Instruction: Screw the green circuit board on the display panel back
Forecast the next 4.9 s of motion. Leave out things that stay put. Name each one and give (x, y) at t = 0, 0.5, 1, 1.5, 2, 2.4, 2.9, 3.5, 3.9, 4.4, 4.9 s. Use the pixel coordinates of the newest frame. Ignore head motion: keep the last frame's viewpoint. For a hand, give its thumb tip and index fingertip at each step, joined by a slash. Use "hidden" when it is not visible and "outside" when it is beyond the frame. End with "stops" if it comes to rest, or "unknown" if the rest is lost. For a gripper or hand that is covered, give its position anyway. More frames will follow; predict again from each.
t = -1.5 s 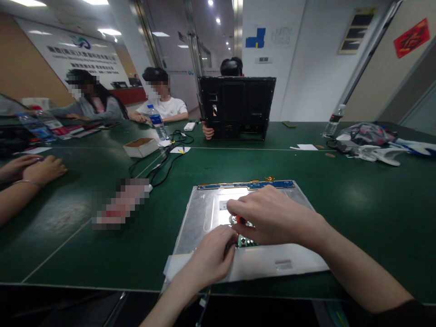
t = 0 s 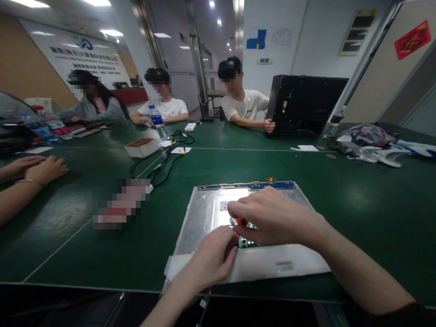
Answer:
orange and black screwdriver: (242, 222) (241, 222) (242, 222) (245, 218) (242, 221) (239, 221) (239, 222) (246, 214) (270, 183) (282, 189) (280, 197)
left hand: (232, 249)/(236, 248) (232, 248)/(239, 246) (232, 247)/(237, 247) (231, 249)/(237, 248) (231, 248)/(235, 249) (232, 247)/(236, 248) (232, 248)/(236, 248) (230, 250)/(236, 248) (230, 238)/(231, 236) (225, 200)/(228, 195) (227, 197)/(229, 193)
right hand: (241, 226)/(243, 224) (239, 230)/(239, 224) (238, 227)/(239, 222) (240, 224)/(242, 220) (238, 227)/(240, 223) (236, 231)/(237, 222) (237, 227)/(237, 223) (245, 220)/(245, 218) (266, 194)/(273, 183) (286, 188)/(286, 190) (285, 195)/(286, 199)

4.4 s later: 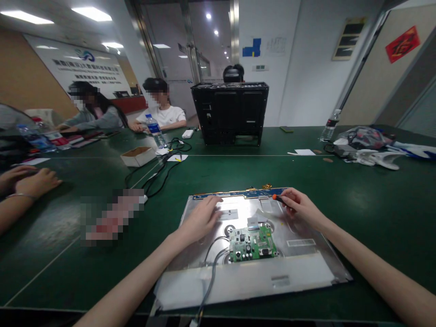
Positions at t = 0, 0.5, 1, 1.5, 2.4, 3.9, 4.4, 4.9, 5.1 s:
orange and black screwdriver: (278, 198) (276, 206) (276, 205) (275, 205) (277, 185) (300, 185) (277, 192) (270, 196) (269, 196)
small dark screw: (230, 212) (230, 212) hidden hidden hidden hidden (265, 224) stops
left hand: (220, 211)/(223, 205) (222, 207)/(224, 202) (229, 209)/(224, 211) (229, 206)/(227, 211) (263, 223)/(265, 225) (262, 225)/(266, 228) stops
right hand: (281, 197)/(282, 199) (281, 204)/(282, 208) (280, 204)/(281, 207) (279, 204)/(281, 208) (281, 185)/(284, 188) (300, 182)/(308, 176) (273, 197)/(277, 181) (269, 207)/(264, 195) (269, 205)/(263, 193)

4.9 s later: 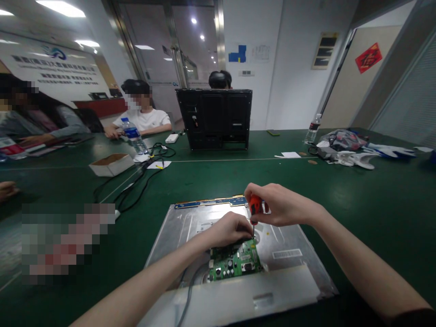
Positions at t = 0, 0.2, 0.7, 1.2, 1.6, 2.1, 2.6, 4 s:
right hand: (255, 220)/(248, 206) (254, 217)/(248, 205) (253, 213)/(248, 204) (256, 216)/(253, 213) (257, 219)/(255, 212) (261, 220)/(257, 215) (260, 219)/(256, 213) (260, 217)/(255, 209)

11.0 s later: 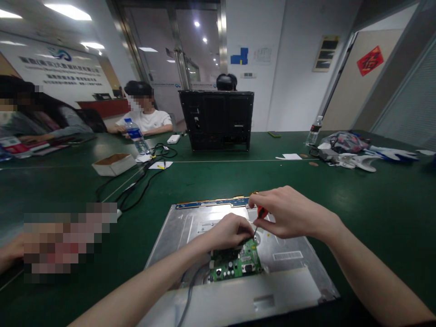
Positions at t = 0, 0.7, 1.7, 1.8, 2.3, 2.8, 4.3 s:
right hand: (257, 222)/(253, 215) (263, 220)/(254, 215) (246, 211)/(261, 214) (249, 217)/(258, 215) (253, 216)/(259, 211) (254, 216)/(260, 212) (247, 215)/(256, 208)

